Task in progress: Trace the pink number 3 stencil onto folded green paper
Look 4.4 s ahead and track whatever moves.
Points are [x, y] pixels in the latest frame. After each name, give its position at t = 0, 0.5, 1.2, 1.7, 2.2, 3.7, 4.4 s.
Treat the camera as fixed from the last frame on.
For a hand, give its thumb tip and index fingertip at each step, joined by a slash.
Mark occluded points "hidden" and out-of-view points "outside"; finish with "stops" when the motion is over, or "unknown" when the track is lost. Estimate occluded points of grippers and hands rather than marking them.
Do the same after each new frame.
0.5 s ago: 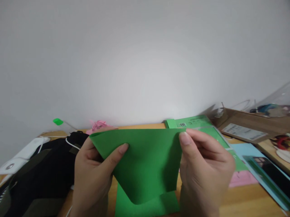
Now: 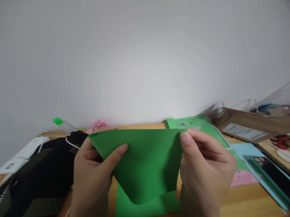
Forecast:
folded green paper sheet: [144, 162] [143, 161] [143, 162] [143, 162] [146, 166] [146, 159] [156, 160]
left hand: [127, 143]/[111, 132] [127, 143]/[111, 133] [126, 144]/[111, 132] [127, 144]/[110, 133] [128, 145]/[113, 131] [125, 144]/[116, 136] [122, 136]/[121, 136]
right hand: [178, 136]/[188, 130] [178, 137]/[186, 130] [179, 136]/[188, 130] [178, 136]/[188, 130] [180, 133]/[185, 129] [187, 129]/[190, 128] [195, 123]/[199, 123]

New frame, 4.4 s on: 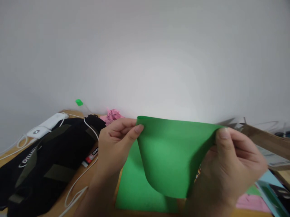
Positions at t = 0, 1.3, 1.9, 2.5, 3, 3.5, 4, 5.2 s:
folded green paper sheet: [172, 154] [173, 150] [170, 149] [175, 145] [177, 151] [181, 165] [173, 161] [173, 156]
left hand: [142, 125]/[141, 125] [164, 131]/[147, 119] [158, 131]/[143, 124] [149, 126]/[141, 122] [146, 125]/[139, 120] [143, 134]/[139, 147] [145, 138]/[151, 134] [149, 141]/[147, 126]
right hand: [218, 129]/[222, 129] [213, 127]/[217, 129] [214, 134]/[217, 135] [228, 128]/[230, 131] [224, 127]/[227, 130] [227, 132]/[222, 133] [221, 135]/[219, 136] [215, 130]/[216, 133]

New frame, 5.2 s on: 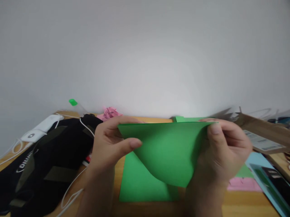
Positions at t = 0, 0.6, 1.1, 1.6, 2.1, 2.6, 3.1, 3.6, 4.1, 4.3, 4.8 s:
folded green paper sheet: [168, 151] [157, 159] outside outside [139, 205] [138, 183] [138, 183] [139, 184] [138, 183] [139, 184] [140, 184]
left hand: [142, 138]/[140, 122] [138, 134]/[138, 133] [144, 163]/[153, 178] [145, 192]/[148, 206] [154, 188]/[155, 173] outside/[164, 213] [167, 215]/[165, 189] [167, 189]/[167, 171] [167, 189]/[166, 170] [164, 188]/[166, 170] [162, 186]/[165, 170]
right hand: [210, 122]/[211, 124] [209, 154]/[208, 159] outside unknown

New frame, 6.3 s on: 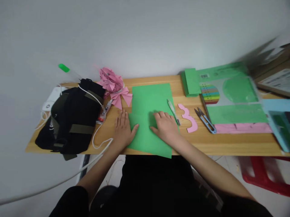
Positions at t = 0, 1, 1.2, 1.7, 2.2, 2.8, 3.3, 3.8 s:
folded green paper sheet: [146, 134] [158, 110] [164, 105] [165, 95] [168, 97] [166, 101] [178, 101] [164, 142]
left hand: [137, 124]/[127, 112] [152, 100]/[150, 104] [159, 97]/[151, 105] [147, 85]/[142, 83] [148, 89]/[142, 98] [141, 92]/[139, 101] [144, 103]/[148, 94] [166, 112]/[168, 117]
right hand: [154, 127]/[153, 118] [167, 103]/[163, 108] [171, 97]/[169, 104] [188, 89]/[185, 98] [203, 83]/[197, 89] [201, 77]/[213, 92] [222, 70]/[217, 70] [187, 103]/[171, 86]

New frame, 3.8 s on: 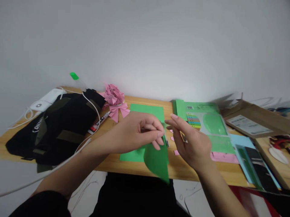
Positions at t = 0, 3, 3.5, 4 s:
folded green paper sheet: [158, 158] [150, 148] stops
left hand: [161, 134]/[162, 138] [152, 147]/[143, 134] [153, 148]/[144, 135] [149, 147]/[142, 134]

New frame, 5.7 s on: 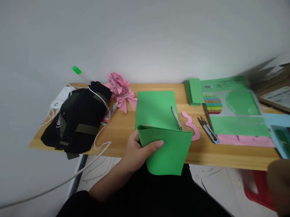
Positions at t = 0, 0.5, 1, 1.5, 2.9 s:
folded green paper sheet: [166, 151] [165, 148] [168, 118] [178, 119] [178, 121]
left hand: [164, 141]/[156, 134] [165, 136]/[157, 129] [162, 106]/[152, 102] [167, 108]/[156, 105] [170, 108]/[158, 106]

